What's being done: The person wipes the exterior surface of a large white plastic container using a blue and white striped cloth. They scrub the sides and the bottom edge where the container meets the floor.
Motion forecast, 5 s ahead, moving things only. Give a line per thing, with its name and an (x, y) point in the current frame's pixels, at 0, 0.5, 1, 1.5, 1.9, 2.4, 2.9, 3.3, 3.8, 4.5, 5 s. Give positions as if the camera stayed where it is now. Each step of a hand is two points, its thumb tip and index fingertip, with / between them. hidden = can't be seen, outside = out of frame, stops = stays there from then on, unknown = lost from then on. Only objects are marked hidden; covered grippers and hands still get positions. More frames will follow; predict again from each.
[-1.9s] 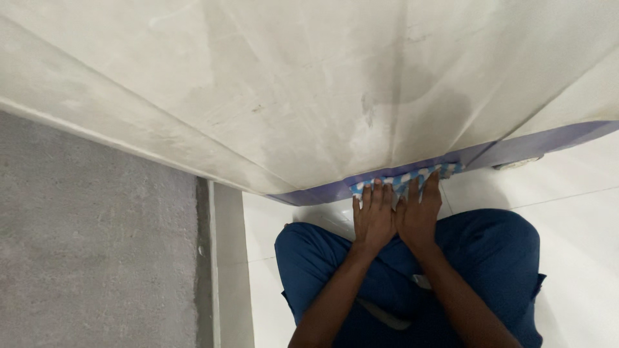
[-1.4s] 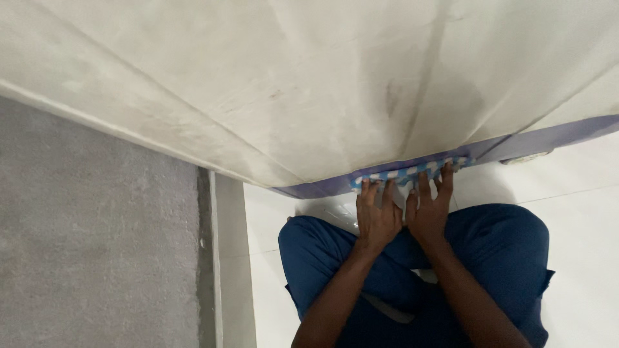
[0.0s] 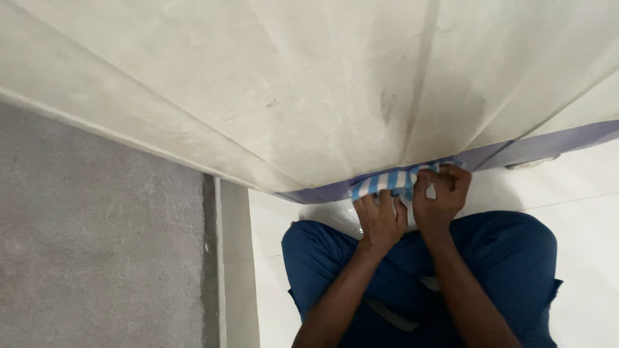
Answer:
blue and white striped cloth: (406, 182) (398, 187) (388, 190) (399, 183) (383, 195) (383, 190) (404, 185) (396, 187) (406, 188) (428, 180) (420, 181)
left hand: (397, 200)/(391, 184) (385, 206)/(383, 194) (382, 206)/(379, 194) (385, 196)/(384, 189) (379, 207)/(376, 194) (377, 203)/(365, 193) (388, 211)/(389, 189) (405, 214)/(405, 191) (401, 211)/(400, 187) (418, 208)/(420, 185) (408, 207)/(411, 185)
right hand: (423, 175)/(422, 172) (412, 182)/(413, 180) (401, 188)/(400, 184) (413, 179)/(415, 177) (394, 194)/(392, 187) (395, 192)/(397, 185) (426, 184)/(427, 177) (408, 187)/(405, 183) (421, 190)/(422, 183) (442, 182)/(442, 176) (447, 177)/(448, 171)

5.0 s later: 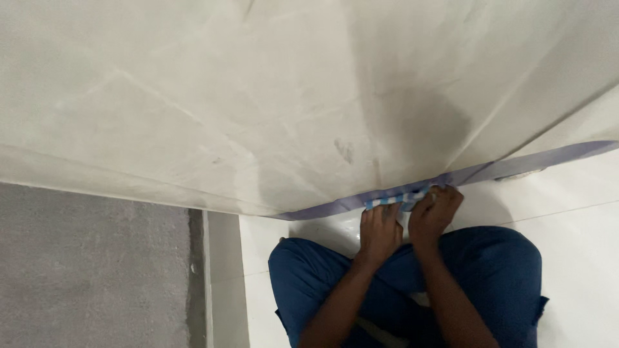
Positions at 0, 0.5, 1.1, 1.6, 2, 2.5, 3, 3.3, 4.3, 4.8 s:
blue and white striped cloth: (406, 198) (368, 204) (376, 203) (390, 195) (388, 201) (407, 187) (381, 199) (348, 209) outside hidden
left hand: (395, 224)/(397, 201) (360, 225)/(347, 210) (358, 217)/(348, 207) (375, 216)/(363, 197) (376, 216)/(371, 199) (373, 209)/(367, 190) (364, 219)/(347, 203) (350, 228)/(326, 212) (448, 123)/outside unknown
right hand: (432, 194)/(433, 188) (384, 201)/(384, 199) (395, 199)/(399, 196) (416, 187)/(421, 186) (405, 197)/(406, 192) (440, 174)/(436, 181) (401, 191)/(402, 191) (360, 209)/(356, 203) (585, 64)/outside unknown

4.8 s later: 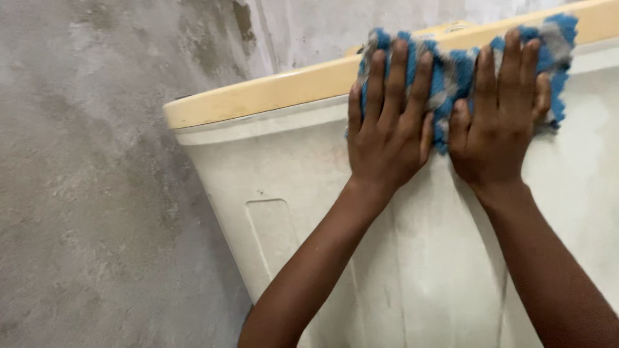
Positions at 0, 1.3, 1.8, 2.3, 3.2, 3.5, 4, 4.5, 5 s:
blue and white striped cloth: (455, 85) (441, 147) (444, 157) (429, 163) (430, 102) (427, 113) (453, 97) (478, 115) (473, 147)
left hand: (430, 111)/(421, 64) (433, 159)/(429, 127) (422, 184)/(425, 148) (422, 181)/(427, 148) (417, 114)/(408, 82) (415, 129)/(407, 96) (438, 121)/(428, 79) (459, 137)/(462, 94) (455, 169)/(454, 129)
right hand: (460, 104)/(482, 54) (444, 152)/(447, 119) (447, 173)/(463, 131) (442, 165)/(443, 136) (464, 109)/(453, 85) (460, 126)/(448, 108) (462, 113)/(453, 77) (504, 123)/(491, 94) (496, 155)/(487, 130)

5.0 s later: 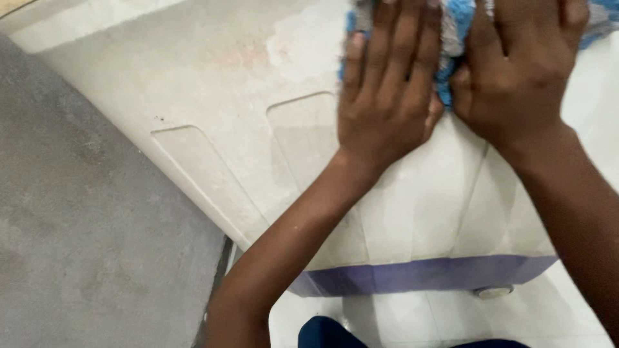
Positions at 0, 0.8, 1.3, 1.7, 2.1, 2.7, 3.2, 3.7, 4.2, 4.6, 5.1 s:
blue and white striped cloth: (457, 34) (429, 74) (388, 46) (434, 65) (396, 82) (416, 91) (408, 66) (442, 79) (425, 114) (400, 104) (438, 87)
left hand: (426, 71)/(429, 2) (397, 108)/(396, 55) (374, 86)/(359, 37) (408, 103)/(406, 52) (380, 117)/(362, 73) (396, 129)/(383, 84) (382, 103)/(375, 57) (408, 119)/(407, 69) (405, 154)/(392, 113) (387, 143)/(372, 105) (412, 130)/(407, 83)
right hand: (489, 45)/(482, 1) (448, 81)/(433, 40) (411, 58)/(393, 35) (454, 77)/(438, 37) (400, 94)/(393, 71) (418, 107)/(418, 80) (408, 83)/(414, 49) (436, 96)/(438, 64) (427, 127)/(419, 101) (409, 118)/(399, 88) (441, 104)/(440, 72)

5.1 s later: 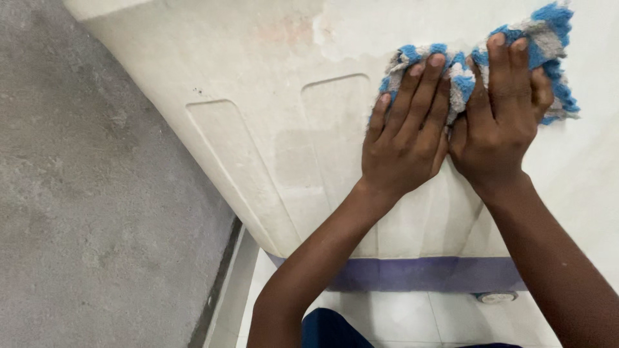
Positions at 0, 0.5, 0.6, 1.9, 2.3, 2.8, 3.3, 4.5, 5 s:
blue and white striped cloth: (470, 77) (470, 97) (467, 89) (448, 144) (433, 126) (463, 154) (428, 174) (421, 175) (435, 192)
left hand: (440, 119)/(441, 71) (431, 134)/(441, 89) (427, 128)/(441, 81) (423, 176)/(423, 140) (407, 160)/(405, 122) (441, 177)/(444, 141) (413, 195)/(409, 164) (404, 198)/(397, 168) (413, 214)/(413, 184)
right hand: (470, 96)/(472, 64) (472, 112)/(473, 100) (475, 107)/(474, 92) (452, 154)/(446, 129) (442, 148)/(440, 116) (465, 171)/(465, 173) (430, 186)/(430, 190) (428, 190)/(424, 167) (439, 206)/(434, 186)

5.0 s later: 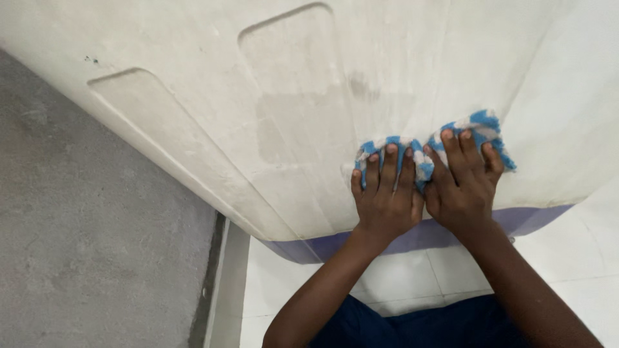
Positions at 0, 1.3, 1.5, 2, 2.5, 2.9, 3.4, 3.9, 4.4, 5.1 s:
blue and white striped cloth: (431, 155) (439, 173) (439, 170) (396, 188) (424, 172) (410, 216) (384, 208) (409, 209) (422, 232) (415, 232)
left hand: (408, 184)/(406, 149) (423, 201)/(420, 173) (416, 195)/(417, 168) (383, 209)/(380, 184) (399, 194)/(394, 169) (403, 230)/(398, 209) (375, 222)/(355, 206) (388, 226)/(370, 209) (410, 252)/(400, 229) (401, 257)/(385, 235)
right hand: (438, 170)/(430, 148) (437, 178)/(435, 166) (439, 181)/(438, 159) (400, 202)/(400, 182) (428, 189)/(431, 164) (413, 225)/(413, 210) (392, 218)/(392, 204) (412, 221)/(421, 202) (422, 246)/(430, 226) (420, 244)/(436, 225)

